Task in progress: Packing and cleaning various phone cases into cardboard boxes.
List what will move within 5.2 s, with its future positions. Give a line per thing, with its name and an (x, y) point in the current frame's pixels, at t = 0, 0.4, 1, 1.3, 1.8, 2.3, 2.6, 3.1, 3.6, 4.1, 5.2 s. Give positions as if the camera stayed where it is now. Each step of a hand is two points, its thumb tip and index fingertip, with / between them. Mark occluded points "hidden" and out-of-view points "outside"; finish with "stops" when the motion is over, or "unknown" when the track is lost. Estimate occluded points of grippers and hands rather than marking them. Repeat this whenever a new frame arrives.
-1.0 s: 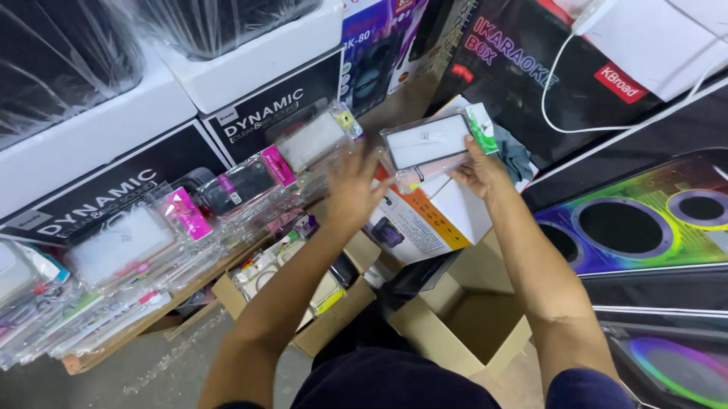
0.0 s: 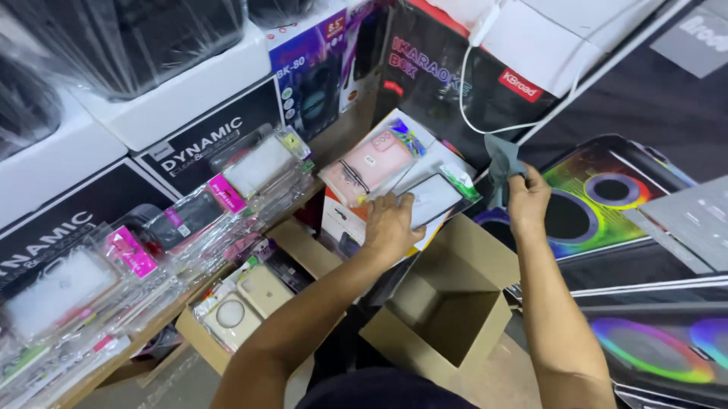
black bow-patterned phone case in green-tab packet: (431, 199) (440, 190) (425, 207) (425, 205) (446, 193) (431, 199) (412, 208) (412, 209) (398, 213) (463, 300) (401, 290)
grey-blue cleaning cloth: (503, 166) (411, 195) (422, 179) (448, 172) (502, 198) (410, 208) (439, 169) (440, 172) (448, 169) (454, 173) (454, 173)
left hand: (421, 229)/(407, 197) (411, 237)/(407, 185) (422, 236)/(413, 190) (423, 232)/(420, 207) (436, 209)/(428, 205) (390, 216)/(382, 206) (390, 212)/(384, 203) (389, 213)/(381, 206) (378, 263)/(368, 239) (432, 324)/(428, 313) (378, 206)/(376, 186)
right hand: (510, 181)/(505, 168) (418, 223)/(411, 216) (425, 200)/(422, 185) (447, 190)/(445, 175) (509, 207)/(501, 203) (415, 224)/(409, 204) (425, 193)/(430, 175) (446, 193)/(438, 180) (454, 189)/(450, 181) (473, 314)/(474, 306) (455, 207)/(452, 195)

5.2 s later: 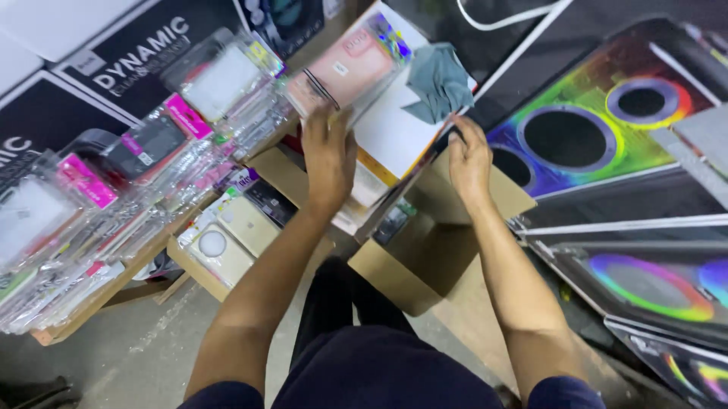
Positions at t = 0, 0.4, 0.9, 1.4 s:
grey-blue cleaning cloth: (439, 82) (421, 84) (380, 134) (380, 129)
pink phone case in clear packet: (345, 68) (348, 78) (413, 113) (412, 121)
left hand: (353, 136)/(350, 111) (341, 119)/(315, 63) (392, 169)/(369, 112) (391, 174)/(368, 122)
right hand: (451, 138)/(449, 122) (421, 106)/(424, 91) (412, 153)/(402, 148) (398, 156)/(392, 136)

